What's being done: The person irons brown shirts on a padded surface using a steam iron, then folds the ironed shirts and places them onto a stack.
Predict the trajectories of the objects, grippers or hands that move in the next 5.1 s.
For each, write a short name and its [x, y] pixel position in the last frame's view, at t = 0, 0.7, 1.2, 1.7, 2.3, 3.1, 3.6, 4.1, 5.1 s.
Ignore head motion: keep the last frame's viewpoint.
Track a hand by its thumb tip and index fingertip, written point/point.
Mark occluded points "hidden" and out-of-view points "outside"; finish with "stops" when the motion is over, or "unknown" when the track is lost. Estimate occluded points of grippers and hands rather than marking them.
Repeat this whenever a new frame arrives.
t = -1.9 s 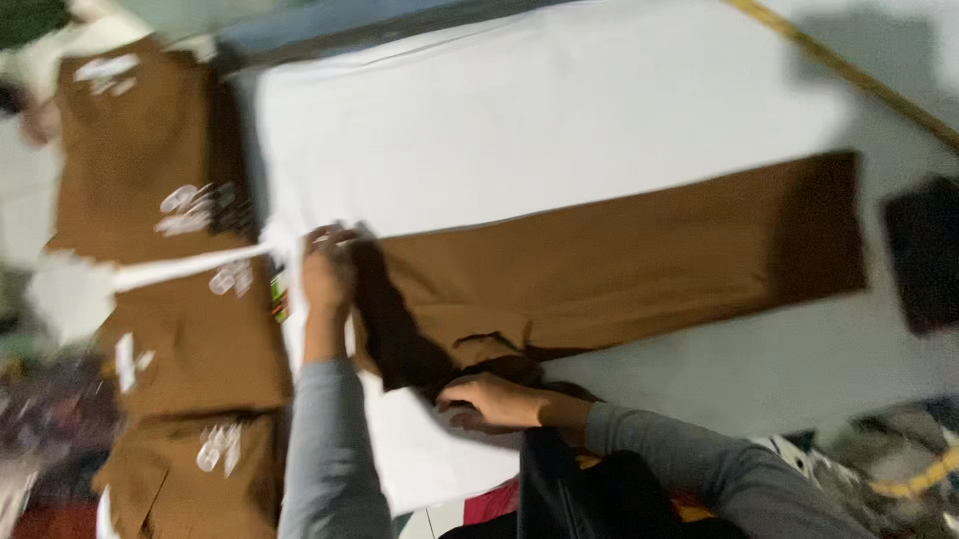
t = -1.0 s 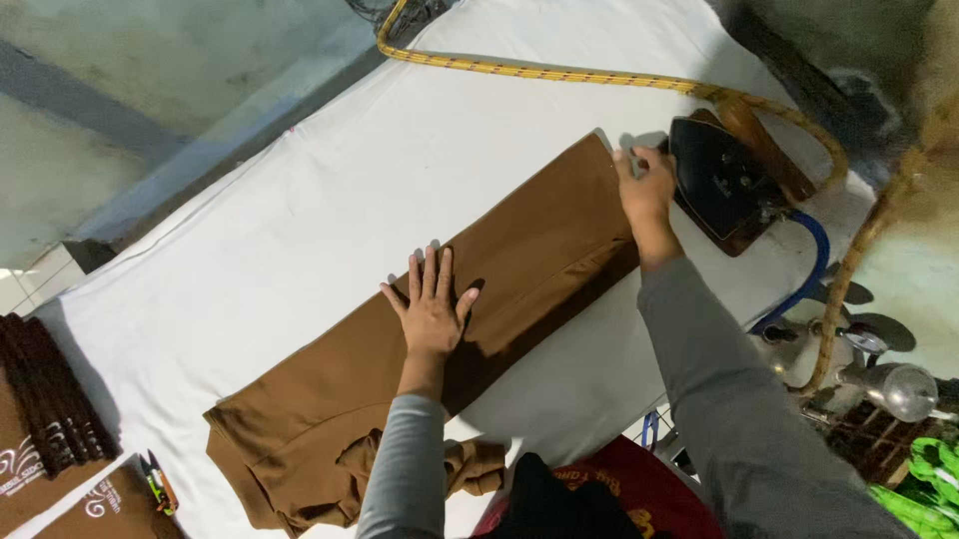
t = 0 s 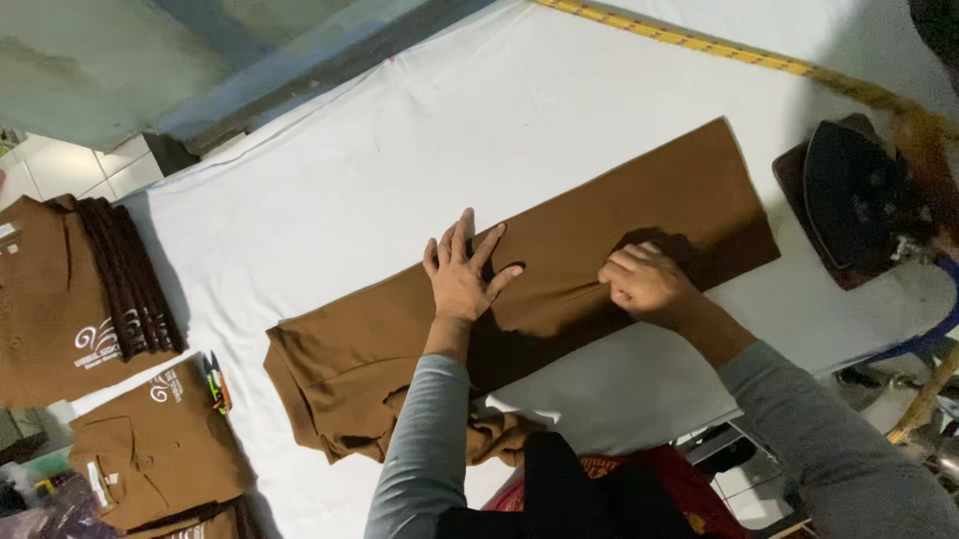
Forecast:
brown polo shirt: [524, 292] [525, 292] [528, 282] [501, 322] [503, 318] [491, 317] [524, 297] [535, 290] [511, 290]
left hand: [520, 278]/[502, 234] [324, 333]/[281, 324] [381, 475]/[373, 466] outside/[386, 519] outside/[408, 534] outside [298, 381]/[307, 372] [297, 361]/[309, 354] [313, 344]/[299, 336]
right hand: [616, 296]/[608, 289] [666, 180]/[689, 132] [521, 460]/[499, 446] outside/[396, 504] outside outside unknown

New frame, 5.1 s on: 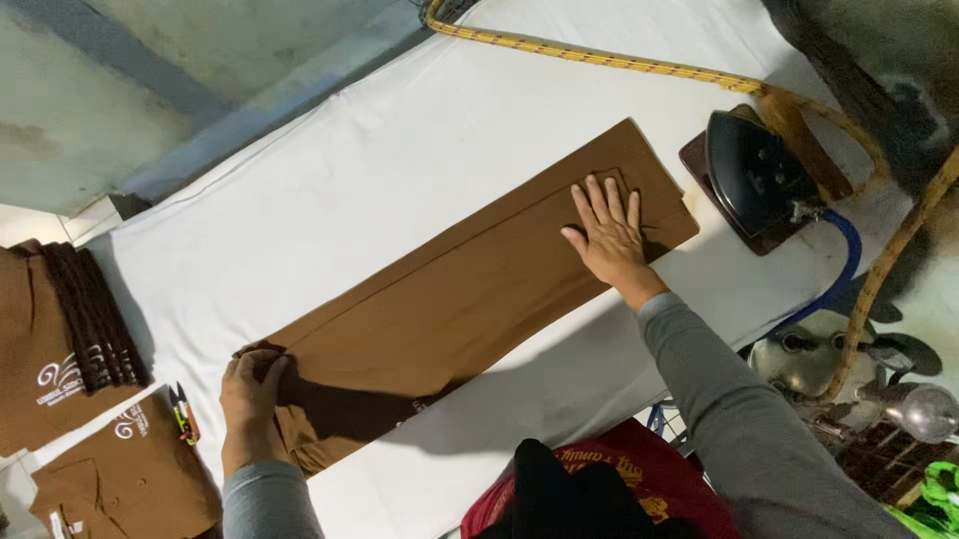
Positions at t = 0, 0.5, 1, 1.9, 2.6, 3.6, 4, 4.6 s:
steam iron with wooden handle: [757, 172] [726, 170] [562, 244] [317, 356] [449, 314] [647, 191] [753, 177] [765, 178]
left hand: [284, 363]/[269, 358] [262, 398]/[226, 395] [224, 429]/[214, 418] [317, 443]/[278, 442] [419, 397]/[371, 381] [417, 403]/[376, 383] [440, 375]/[401, 351] [610, 282]/[583, 235]
right hand: [565, 232]/[576, 193] [711, 104]/[723, 109] [659, 187]/[669, 194] [319, 349]/[311, 338] [464, 314]/[463, 294] [674, 184]/[672, 187] [773, 180]/[819, 116] [762, 165]/[759, 149]

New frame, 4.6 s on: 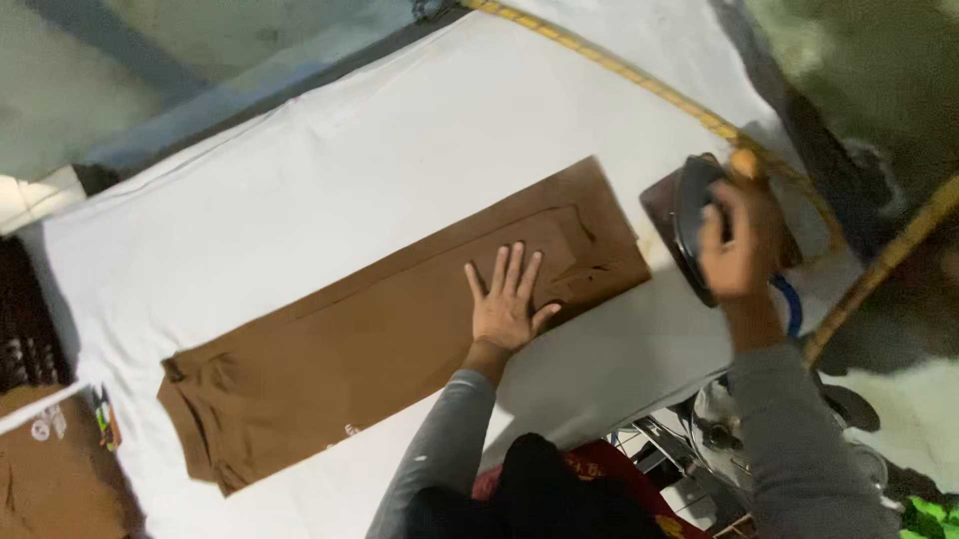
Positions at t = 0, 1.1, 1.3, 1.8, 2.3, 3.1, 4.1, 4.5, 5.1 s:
brown polo shirt: [420, 322] [355, 343] [363, 340] [356, 349] [357, 351] [355, 346] [310, 359] [295, 372] [307, 367]
left hand: [559, 312]/[538, 261] [312, 357]/[388, 317] [309, 354]/[380, 325] [365, 370]/[318, 344] [416, 332]/[376, 304] [492, 386]/[441, 327] [222, 475]/[240, 444] [214, 486]/[230, 458] [219, 500]/[199, 501]
right hand: [716, 213]/[716, 196] [415, 323]/[402, 280] [435, 326]/[425, 284] [440, 262]/[425, 239] [475, 291]/[476, 294] [476, 356]/[491, 338] [246, 351]/[243, 327] [254, 424]/[243, 378] [304, 316]/[307, 302]

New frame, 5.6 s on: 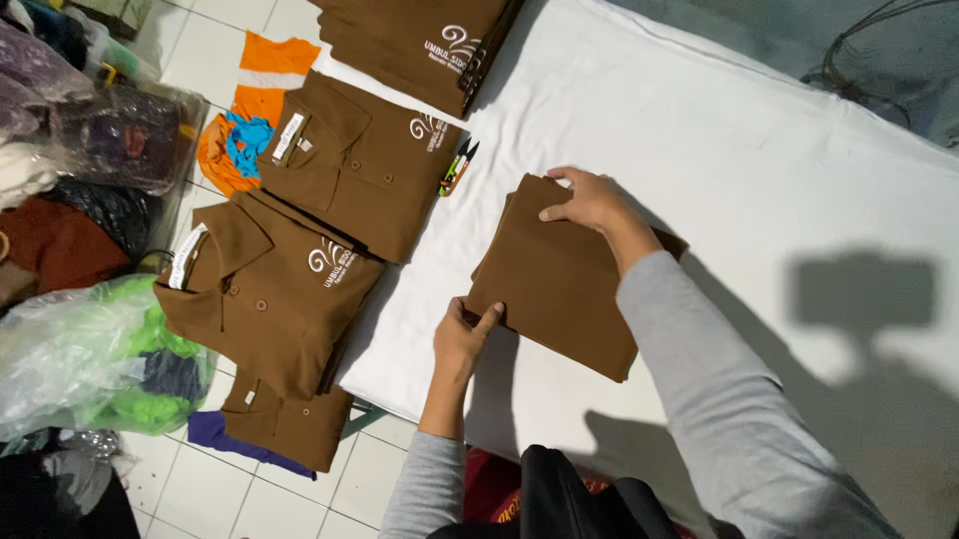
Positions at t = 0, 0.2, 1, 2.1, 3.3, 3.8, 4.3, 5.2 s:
brown polo shirt: [566, 280] [565, 279] [862, 394] [754, 348] [758, 352] [768, 353] [761, 351] [744, 352]
left hand: [500, 313]/[481, 313] [500, 310]/[477, 304] [829, 326]/outside [758, 267]/[722, 262] [656, 383]/[643, 372] [802, 365]/[807, 323] [787, 361]/[793, 319] [740, 363]/[733, 315]
right hand: [541, 225]/[551, 183] [540, 227]/[551, 208] [906, 489]/[940, 488] [808, 366]/[844, 342] [827, 386]/[862, 364] [772, 467]/[785, 459] [778, 455]/[793, 449] outside

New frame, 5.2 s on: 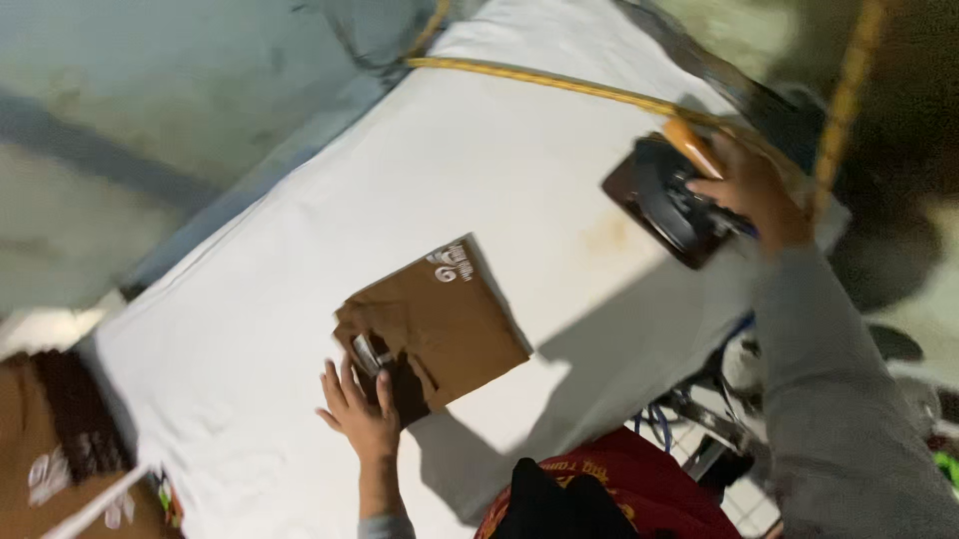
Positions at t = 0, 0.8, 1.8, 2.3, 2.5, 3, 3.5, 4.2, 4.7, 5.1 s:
steam iron with wooden handle: [682, 192] [442, 310] [351, 325] [447, 290] [461, 278] [425, 387] [488, 364] [657, 205] [669, 199] [661, 206]
left hand: [384, 382]/[348, 366] [312, 365]/[314, 363] [382, 433]/[371, 436] [402, 430]/[373, 440] [397, 429]/[371, 443] [339, 451]/[339, 443] [360, 458]/[349, 432] [396, 486]/[358, 488] [393, 474]/[353, 481] [385, 436]/[349, 441]
right hand: [691, 191]/[711, 159] [430, 324]/[400, 283] [320, 319]/[323, 317] [442, 287]/[440, 275] [464, 281]/[469, 274] [436, 418]/[419, 406] [518, 398]/[494, 381] [669, 213]/[704, 143] [695, 173]/[692, 173] [697, 157]/[706, 156]

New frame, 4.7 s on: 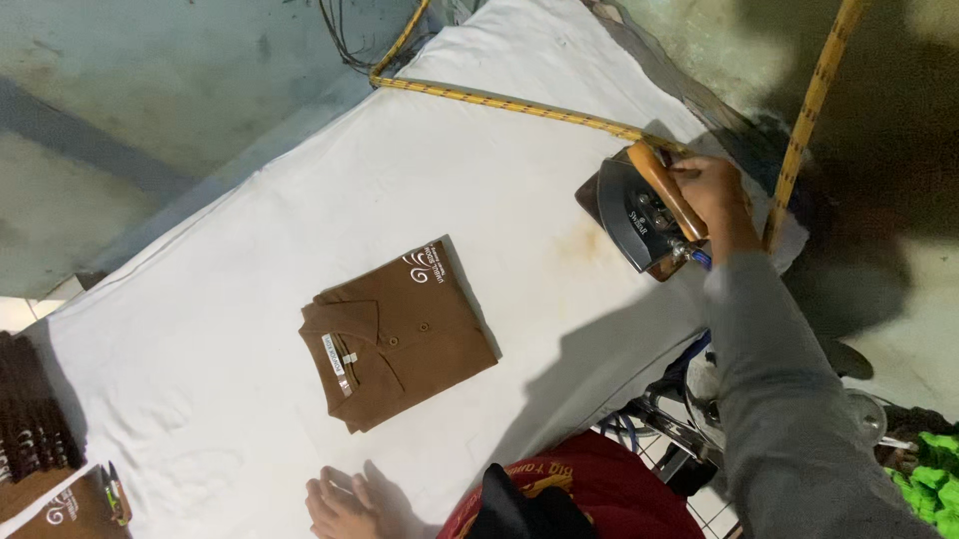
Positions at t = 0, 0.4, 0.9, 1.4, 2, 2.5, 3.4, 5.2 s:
brown polo shirt: [400, 332] [400, 332] [399, 335] [391, 336] [66, 481] outside outside hidden
left hand: [366, 470]/[324, 477] [359, 433]/[322, 438] [368, 424]/[358, 429] [371, 393]/[371, 396] outside outside outside [515, 513]/[517, 483]
right hand: [673, 183]/[670, 183] [675, 168]/[684, 168] [440, 355]/[418, 320] [349, 305]/[335, 273] [175, 412]/[152, 391] outside [317, 450]/[301, 435] outside

